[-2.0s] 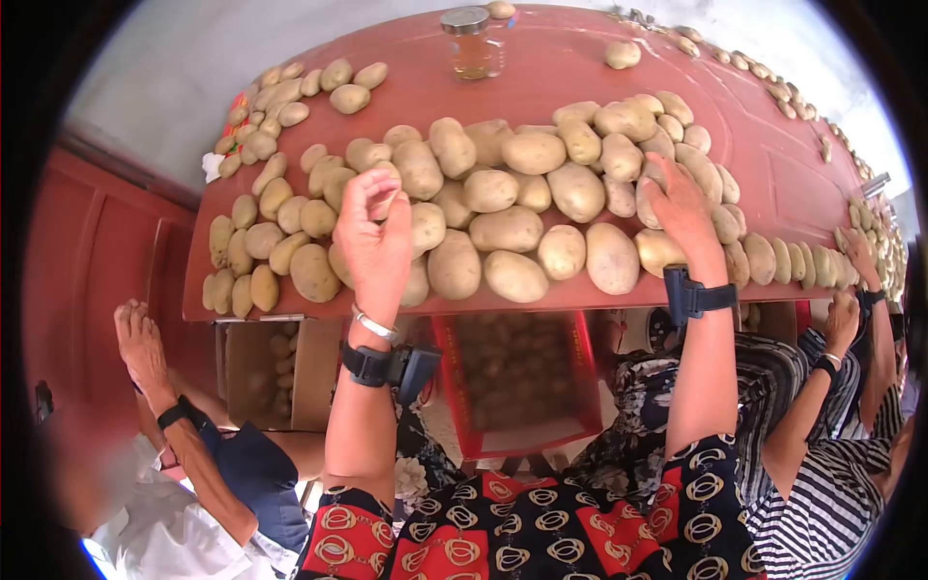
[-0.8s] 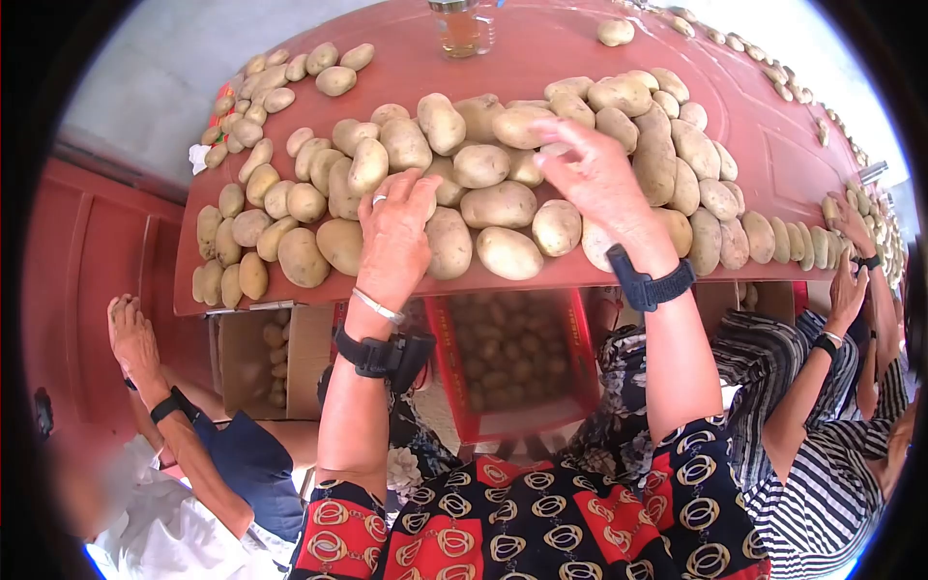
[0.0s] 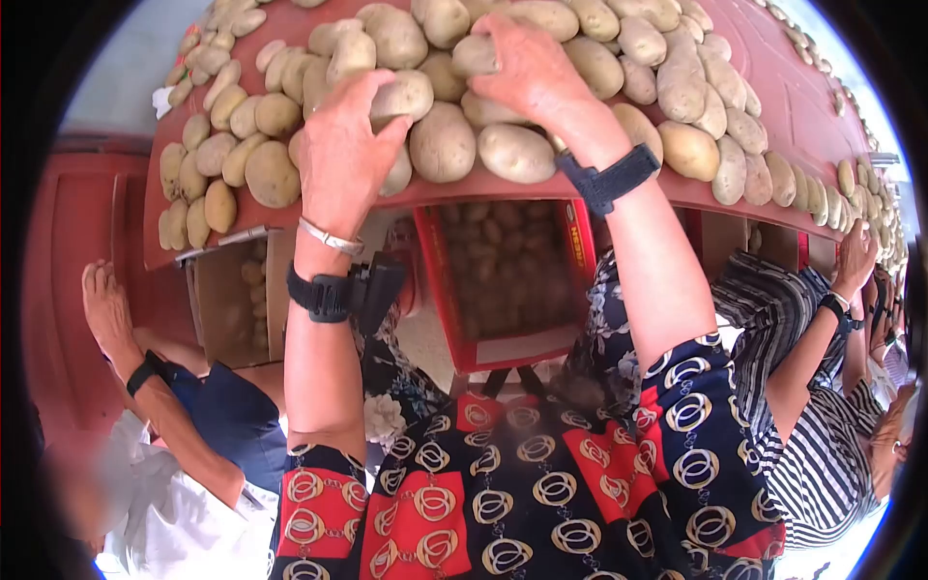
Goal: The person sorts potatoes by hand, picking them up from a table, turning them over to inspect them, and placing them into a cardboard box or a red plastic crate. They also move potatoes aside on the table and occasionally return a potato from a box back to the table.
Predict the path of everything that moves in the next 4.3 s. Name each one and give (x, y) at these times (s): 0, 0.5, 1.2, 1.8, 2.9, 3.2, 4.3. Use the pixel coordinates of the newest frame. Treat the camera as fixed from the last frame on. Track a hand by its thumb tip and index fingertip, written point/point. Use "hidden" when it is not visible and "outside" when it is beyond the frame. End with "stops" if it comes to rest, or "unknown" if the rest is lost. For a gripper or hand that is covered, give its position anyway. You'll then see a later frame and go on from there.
small oval pale potato: (477, 57) (516, 147) hidden hidden hidden hidden hidden
pale yellow potato: (402, 96) (408, 96) (404, 82) (462, 164) (419, 86) (449, 111) (558, 224)
rounded beige potato: (635, 17) (635, 17) (635, 17) (639, 39) (691, 36) (543, 202) hidden
left hand: (401, 116)/(390, 77) (399, 122)/(408, 69) (392, 116)/(409, 49) (438, 98)/(471, 92) (425, 88)/(415, 47) (426, 111)/(417, 57) (562, 214)/(561, 179)
right hand: (477, 68)/(479, 29) (494, 126)/(478, 123) (545, 92)/(524, 82) (632, 48)/(633, 16) (717, 11)/(701, 0) (528, 191)/(520, 184) (600, 3)/outside

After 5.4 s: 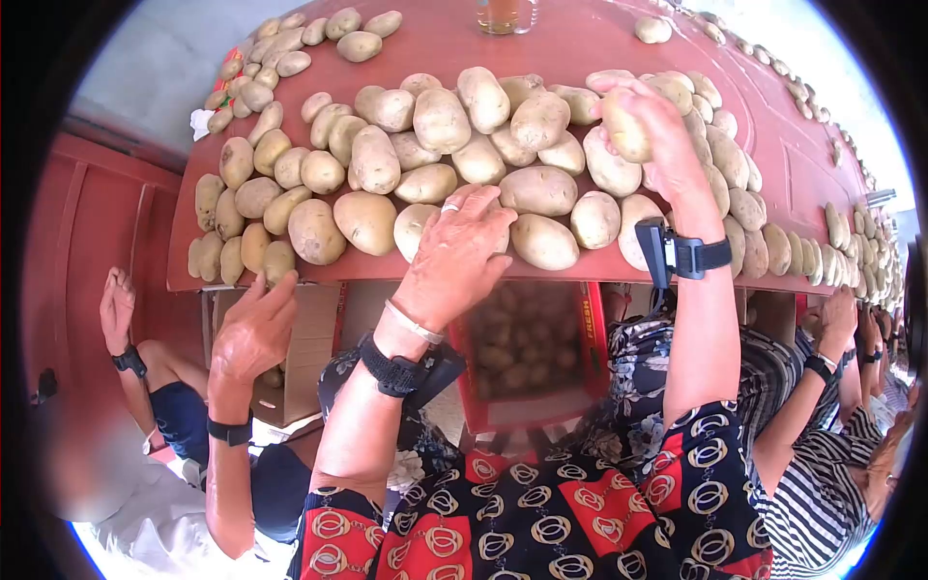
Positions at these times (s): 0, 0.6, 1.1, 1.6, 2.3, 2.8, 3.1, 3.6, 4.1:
small oblong yellowish potato: (626, 128) (550, 332) hidden hidden hidden hidden hidden hidden hidden
large oval tan potato: (539, 119) (539, 119) (539, 120) (546, 139) (505, 159) (522, 166) (522, 166) (519, 168) (515, 175)
left hand: (500, 258)/(509, 213) (441, 175)/(437, 150) (422, 193)/(417, 157) (473, 217)/(473, 176) (529, 191)/(484, 125) (547, 195)/(501, 123) (550, 201)/(506, 126) (545, 200)/(503, 125) (528, 206)/(501, 131)
right hand: (606, 114)/(593, 96) (541, 325)/(529, 309) (547, 129)/(553, 88) (535, 145)/(544, 108) (544, 163)/(520, 130) (541, 189)/(528, 128) (531, 200)/(529, 128) (537, 204)/(526, 132) (546, 208)/(521, 129)

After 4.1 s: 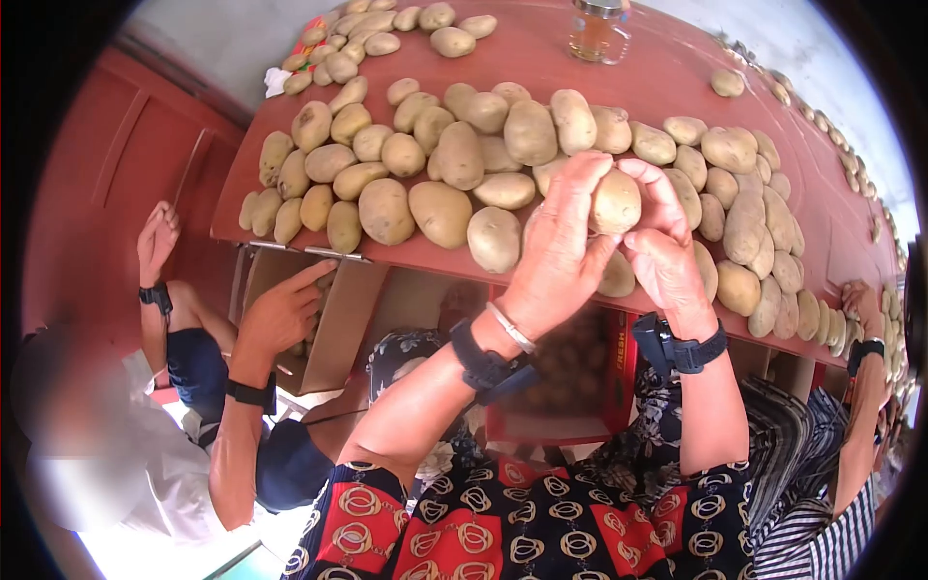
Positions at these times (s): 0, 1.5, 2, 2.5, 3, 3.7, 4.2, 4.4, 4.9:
large oval tan potato: (612, 202) (556, 187) (496, 168) (508, 174) (510, 167) (506, 177) (554, 136) (568, 125) hidden
left hand: (612, 231)/(608, 159) (543, 164)/(546, 161) (457, 139)/(493, 137) (511, 150)/(493, 129) (520, 192)/(522, 143) (511, 192)/(517, 141) (563, 152)/(557, 100) (565, 127)/(567, 79) (615, 123)/(610, 70)
right hand: (630, 237)/(621, 160) (595, 228)/(589, 168) (721, 175)/(703, 167) (782, 194)/(765, 188) (775, 188)/(757, 183) (773, 187)/(751, 183) (788, 199)/(765, 193) (808, 220)/(783, 211) (844, 291)/(823, 280)

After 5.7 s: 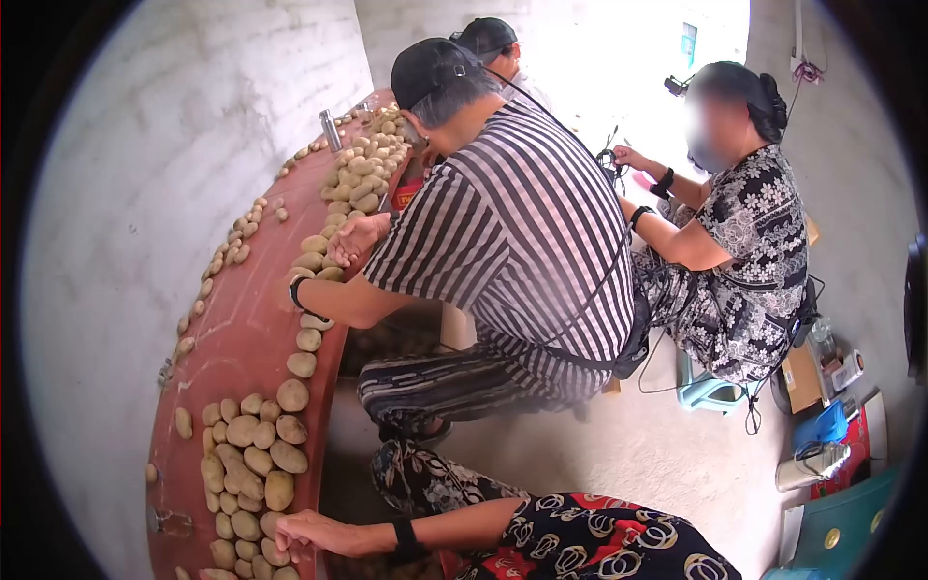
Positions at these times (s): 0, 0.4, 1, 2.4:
large oval tan potato: hidden hidden (211, 573) outside
left hand: (252, 547)/(224, 539) (244, 554)/(217, 547) (229, 577)/(202, 567) outside/(289, 577)
right hand: (278, 516)/(287, 546) (278, 531)/(289, 560) (281, 535)/(274, 533) outside

